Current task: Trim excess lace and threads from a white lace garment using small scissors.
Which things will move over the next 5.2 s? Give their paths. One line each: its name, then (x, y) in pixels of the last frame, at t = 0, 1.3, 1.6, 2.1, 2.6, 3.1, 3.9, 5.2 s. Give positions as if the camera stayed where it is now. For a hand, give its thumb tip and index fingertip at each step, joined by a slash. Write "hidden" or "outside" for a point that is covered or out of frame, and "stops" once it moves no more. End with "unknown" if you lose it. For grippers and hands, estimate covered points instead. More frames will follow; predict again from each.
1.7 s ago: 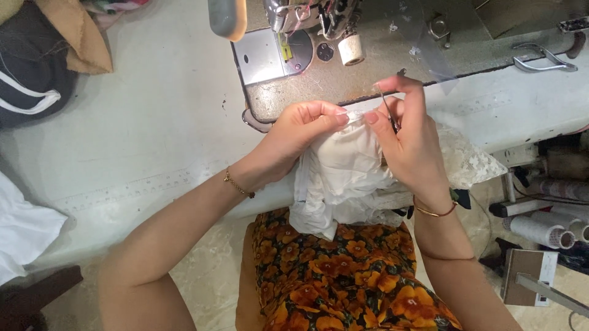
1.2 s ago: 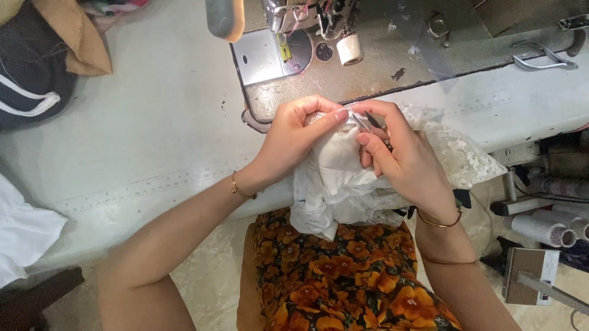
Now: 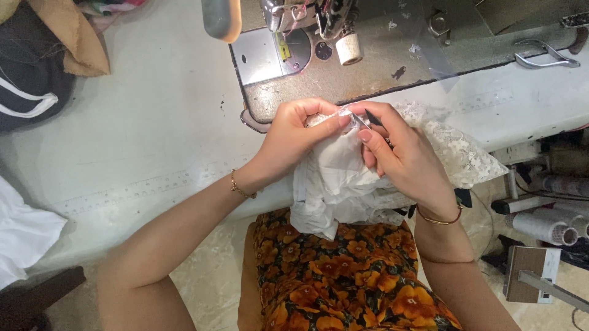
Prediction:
small metal thread snips: (374, 128) (374, 129) (376, 127) (373, 128) (372, 127) (372, 127) (394, 124) (371, 126)
left hand: (342, 119)/(348, 122) (341, 115)/(347, 117) (341, 116)/(348, 118) (340, 116)/(346, 120) (341, 116)/(346, 120) (340, 114)/(346, 119) (339, 113)/(347, 116) (334, 106)/(349, 110)
right hand: (363, 132)/(352, 111) (364, 134)/(351, 109) (367, 130)/(354, 111) (362, 135)/(355, 113) (361, 133)/(354, 112) (360, 133)/(353, 111) (383, 115)/(379, 86) (364, 130)/(359, 103)

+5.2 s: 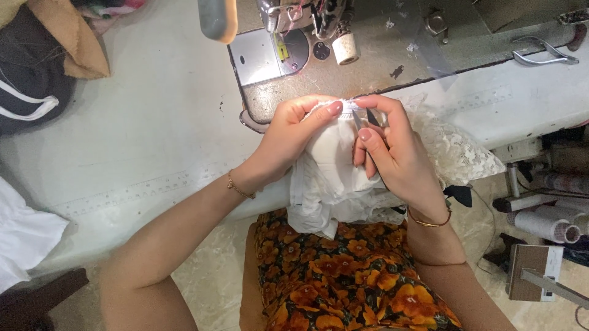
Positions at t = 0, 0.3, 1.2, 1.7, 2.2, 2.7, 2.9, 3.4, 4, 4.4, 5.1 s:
small metal thread snips: (371, 127) (370, 125) (394, 122) (406, 111) (369, 125) (369, 122) (371, 115) (369, 128) (368, 127) (372, 127) (386, 131)
left hand: (334, 107)/(349, 110) (338, 118)/(352, 110) (323, 96)/(330, 102) (348, 126)/(355, 124) (340, 115)/(348, 112) (339, 116)/(348, 116) (344, 125)/(350, 126) (338, 117)/(347, 115) (341, 120)/(348, 119) (343, 122)/(350, 122) (347, 134)/(354, 130)
right hand: (364, 131)/(359, 104) (362, 129)/(359, 102) (383, 119)/(375, 111) (387, 105)/(382, 113) (360, 128)/(354, 103) (360, 124)/(352, 102) (360, 120)/(356, 108) (360, 130)/(354, 107) (358, 131)/(355, 109) (366, 126)/(355, 116) (354, 130)/(370, 122)

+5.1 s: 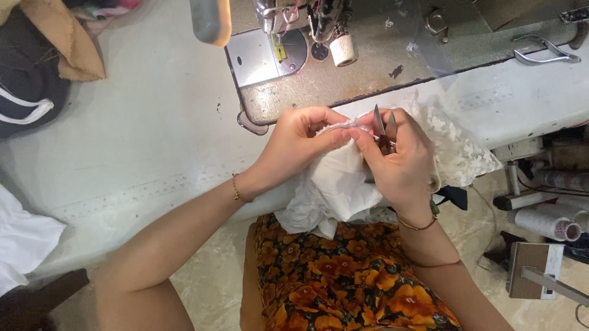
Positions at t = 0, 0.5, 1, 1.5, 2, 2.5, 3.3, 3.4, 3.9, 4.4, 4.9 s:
white lace garment: (350, 177) (354, 175) (356, 174) (352, 170) (355, 165) (355, 177) (391, 197) (385, 194) (370, 178) (355, 183) (354, 182)
small metal thread snips: (386, 131) (396, 119) (402, 100) (389, 141) (405, 133) (438, 151) (478, 154) (483, 154) (508, 156) (381, 149) (377, 145)
left hand: (346, 134)/(353, 130) (349, 130)/(355, 132) (349, 133)/(349, 136) (340, 116)/(343, 112) (324, 97)/(332, 105) (348, 139)/(354, 139) (359, 154)/(366, 156) (360, 159)/(366, 164) (350, 130)/(354, 144) (350, 125)/(357, 128) (348, 128)/(358, 129)
right hand: (353, 130)/(369, 121) (371, 115)/(381, 113) (379, 100)/(381, 105) (390, 125)/(385, 106) (387, 129)/(394, 109) (425, 143)/(410, 140) (505, 181)/(486, 185) (494, 182)/(475, 185) (515, 141)/(480, 133) (374, 148)/(364, 120) (368, 148)/(364, 117)

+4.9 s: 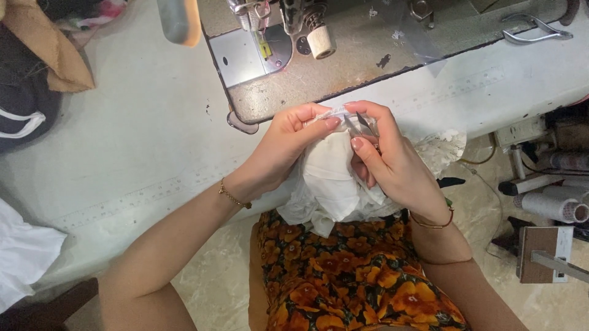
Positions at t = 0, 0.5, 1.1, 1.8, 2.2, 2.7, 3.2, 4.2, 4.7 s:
small metal thread snips: (364, 136) (362, 126) (359, 137) (377, 137) (385, 140) (388, 120) (365, 140) (368, 127) (365, 137)
left hand: (332, 121)/(343, 122) (332, 124)/(341, 125) (331, 123)/(343, 122) (334, 130)/(346, 131) (334, 129)/(345, 131) (338, 133)/(346, 136) (322, 118)/(330, 122) (331, 125)/(337, 129) (329, 122)/(336, 123)
right hand: (354, 140)/(349, 109) (352, 129)/(352, 113) (350, 139)/(344, 112) (371, 125)/(348, 116) (362, 140)/(358, 123) (359, 124)/(369, 120) (362, 141)/(359, 114) (367, 123)/(362, 116) (360, 137)/(356, 112)

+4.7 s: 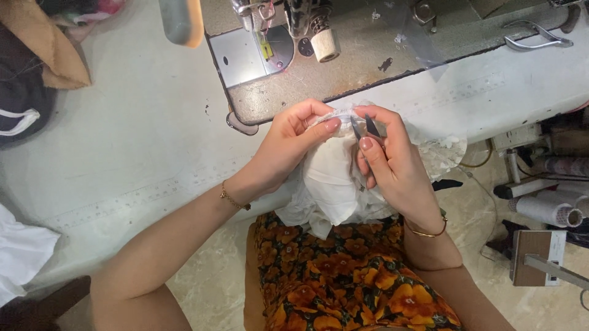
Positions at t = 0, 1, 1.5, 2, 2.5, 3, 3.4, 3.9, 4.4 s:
white lace garment: (344, 176) (347, 176) (349, 177) (351, 174) (356, 167) (359, 163) (353, 158) (351, 149) (349, 148)
small metal thread snips: (368, 139) (397, 144) (391, 118) (403, 96) (416, 85) (456, 81) (398, 79) (361, 56) (362, 59)
left hand: (332, 123)/(339, 124) (335, 126)/(340, 127) (338, 128)/(344, 128) (333, 120)/(339, 121) (337, 132)/(343, 120) (325, 107)/(331, 121) (316, 96)/(320, 93) (314, 85)/(314, 78) (316, 87)/(322, 84)
right hand: (363, 138)/(359, 113) (368, 144)/(370, 125) (360, 118)/(376, 119) (393, 98)/(385, 96) (393, 95)/(385, 99) (437, 85)/(426, 105) (374, 87)/(376, 80) (330, 72)/(335, 71) (333, 68)/(337, 71)

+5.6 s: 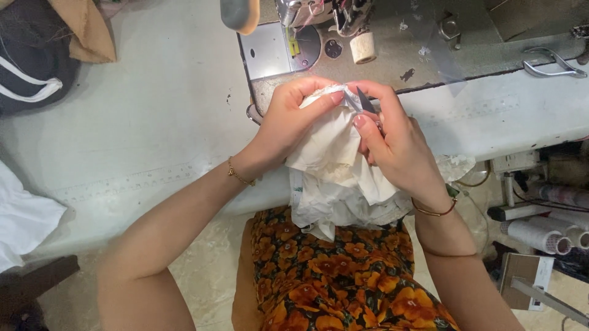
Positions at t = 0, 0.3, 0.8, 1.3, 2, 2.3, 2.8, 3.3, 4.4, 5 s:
small metal thread snips: (364, 109) (365, 111) (368, 113) (367, 115) (368, 115) (368, 115) (371, 115) (378, 128) (374, 121) (375, 127)
left hand: (336, 99)/(345, 96) (337, 100)/(345, 98) (338, 101)/(347, 99) (339, 104)/(349, 102) (341, 103)/(350, 102) (342, 104)/(351, 104) (344, 104)/(352, 107) (345, 104)/(350, 111) (348, 108)/(353, 111) (345, 109)/(345, 110)
right hand: (357, 117)/(353, 87) (358, 118)/(353, 89) (361, 118)/(354, 90) (359, 123)/(358, 92) (360, 122)/(356, 92) (360, 121)/(357, 92) (366, 121)/(355, 93) (373, 117)/(354, 96) (370, 122)/(357, 99) (371, 121)/(354, 101)

